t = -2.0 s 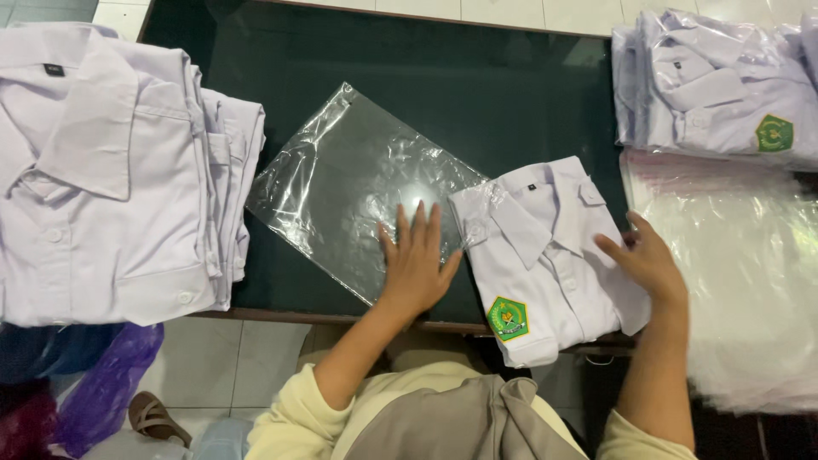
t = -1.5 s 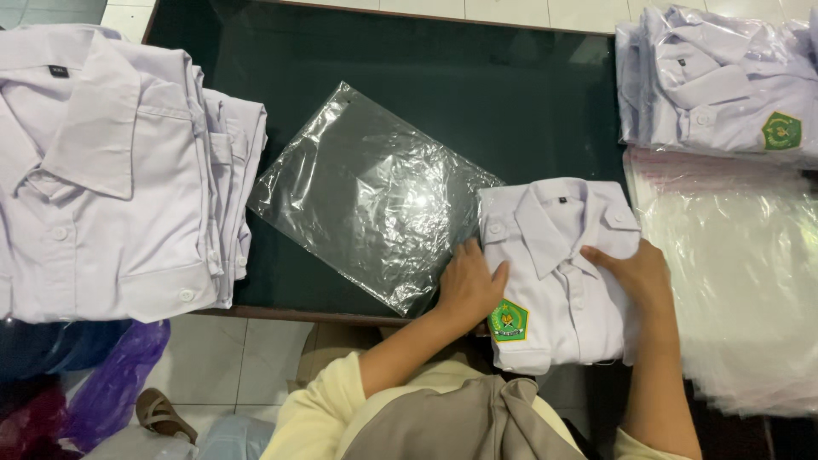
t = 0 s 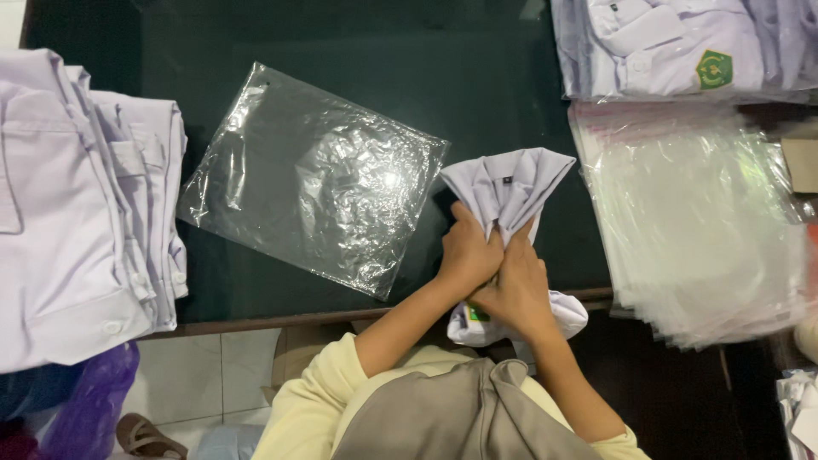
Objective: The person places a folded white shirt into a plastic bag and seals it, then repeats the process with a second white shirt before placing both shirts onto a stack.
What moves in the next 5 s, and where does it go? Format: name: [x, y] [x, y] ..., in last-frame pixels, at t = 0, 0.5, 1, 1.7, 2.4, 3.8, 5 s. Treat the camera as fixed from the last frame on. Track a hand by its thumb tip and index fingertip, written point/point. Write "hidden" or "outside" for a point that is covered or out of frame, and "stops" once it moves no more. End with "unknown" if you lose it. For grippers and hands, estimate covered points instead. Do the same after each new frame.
folded white shirt with green badge: [509, 236] [508, 237] [566, 259] [486, 298] [473, 254] [528, 253] [491, 219]
clear plastic bag: [316, 179] [316, 179] [317, 177] [337, 190] [389, 175] [547, 213] [505, 225]
left hand: [497, 235]/[470, 219] [463, 261]/[458, 230] [396, 259]/[398, 251] [382, 238]/[400, 225] [465, 280]/[472, 269] [508, 319]/[464, 232] [464, 265]/[470, 250]
right hand: [468, 300]/[520, 223] [493, 258]/[524, 215] [560, 260]/[569, 255] [475, 298]/[467, 290] [476, 284]/[469, 260] [498, 243]/[499, 232] [478, 218]/[491, 194]

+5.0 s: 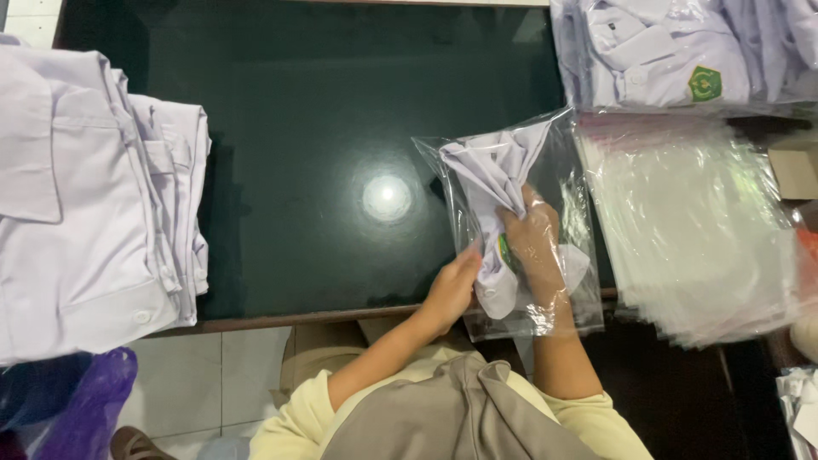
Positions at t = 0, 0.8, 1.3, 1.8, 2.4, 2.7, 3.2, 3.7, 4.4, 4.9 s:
folded white shirt with green badge: [505, 217] [517, 223] [513, 226] [510, 226] [501, 213] [499, 215] [497, 160] [427, 182] [423, 151] [419, 167]
clear plastic bag: [518, 224] [518, 226] [513, 229] [510, 230] [501, 218] [499, 218] [499, 163] [431, 186] [425, 156] [421, 174]
left hand: [480, 261]/[483, 248] [483, 276]/[458, 249] [457, 263]/[455, 253] [462, 273]/[454, 262] [465, 272]/[451, 259] [467, 273]/[451, 260] [565, 284]/[531, 207] [439, 284]/[414, 232] [421, 267]/[428, 241] [457, 277]/[465, 228]
right hand: [492, 216]/[504, 194] [538, 218]/[574, 192] [451, 248]/[442, 210] [474, 300]/[467, 258] [481, 282]/[488, 236] [491, 296]/[503, 239] [467, 269]/[491, 224] [475, 255]/[466, 246] [514, 224]/[539, 197] [514, 246]/[515, 265]

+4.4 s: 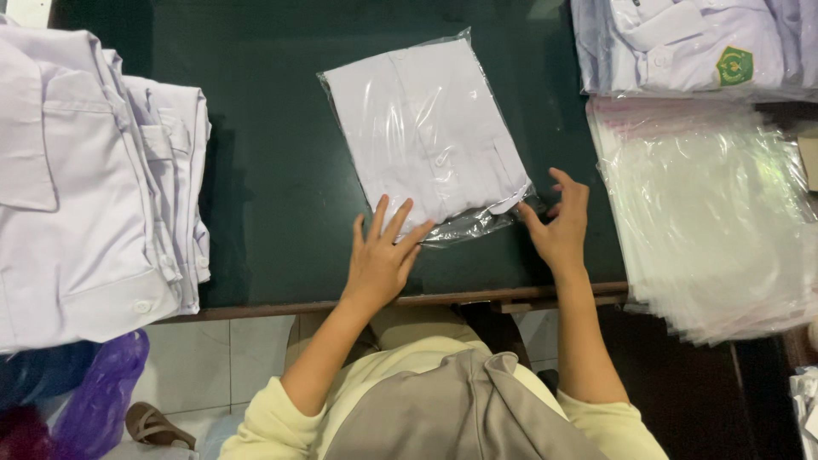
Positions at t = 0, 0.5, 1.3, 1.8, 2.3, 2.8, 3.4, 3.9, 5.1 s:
folded white shirt with green badge: [426, 138] [421, 155] [428, 142] [428, 142] [430, 145] [433, 155] [429, 178] stops
clear plastic bag: [428, 143] [424, 162] [429, 148] [429, 148] [431, 151] [433, 160] [429, 181] stops
left hand: [423, 259]/[431, 232] [460, 270]/[468, 219] [492, 255]/[509, 238] [473, 233]/[497, 209] [472, 234]/[493, 227] [469, 252]/[486, 242] [459, 278]/[459, 269] [465, 269]/[464, 262] [479, 243]/[457, 249]
right hand: [521, 214]/[547, 187] [519, 237]/[520, 256] [528, 241]/[536, 248] [494, 257]/[487, 247] [518, 247]/[505, 244] [519, 251]/[508, 251] [511, 253]/[510, 254] [520, 261]/[508, 265] [530, 240]/[528, 246]

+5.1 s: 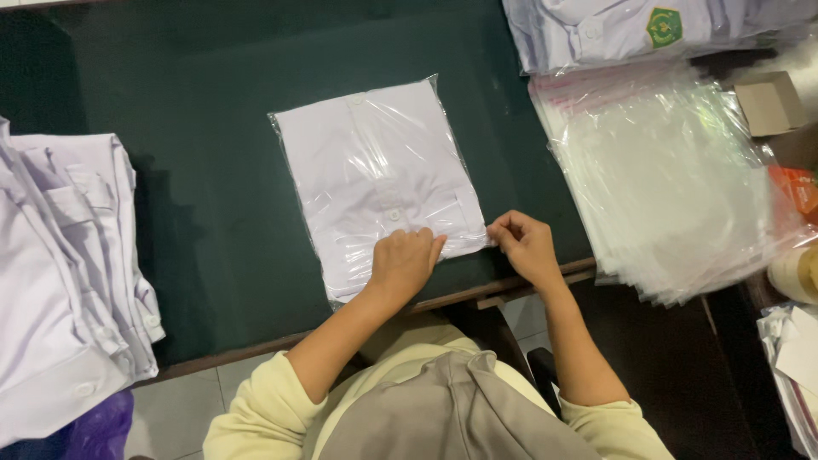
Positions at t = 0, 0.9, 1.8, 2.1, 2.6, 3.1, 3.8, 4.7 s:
folded white shirt with green badge: [381, 185] [378, 186] [376, 184] [379, 182] [379, 182] [379, 182] [379, 182] [381, 215]
clear plastic bag: [381, 187] [378, 187] [376, 184] [379, 182] [379, 182] [379, 182] [379, 182] [381, 215]
left hand: [441, 248]/[421, 257] [439, 250]/[421, 257] [336, 297]/[339, 307] [331, 290]/[331, 300] [396, 280]/[388, 242] [407, 245]/[396, 204] [381, 258]/[386, 223] [378, 351]/[383, 292]
right hand: [493, 236]/[491, 242] [436, 264]/[436, 213] [437, 250]/[434, 212] [447, 243]/[437, 213] [448, 241]/[436, 211] [420, 255]/[411, 217] [460, 221]/[446, 193] [467, 261]/[455, 226]

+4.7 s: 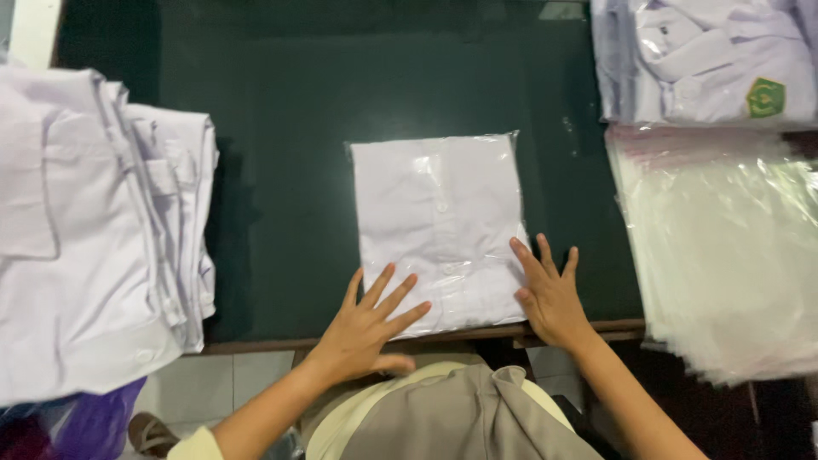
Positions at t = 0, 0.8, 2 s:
folded white shirt with green badge: [441, 234] [441, 234] [733, 57]
clear plastic bag: [441, 234] [441, 234] [733, 57]
left hand: [413, 368]/[431, 311] [411, 347]/[432, 313] [344, 251]/[363, 251]
right hand: [519, 297]/[513, 259] [502, 347]/[494, 312] outside

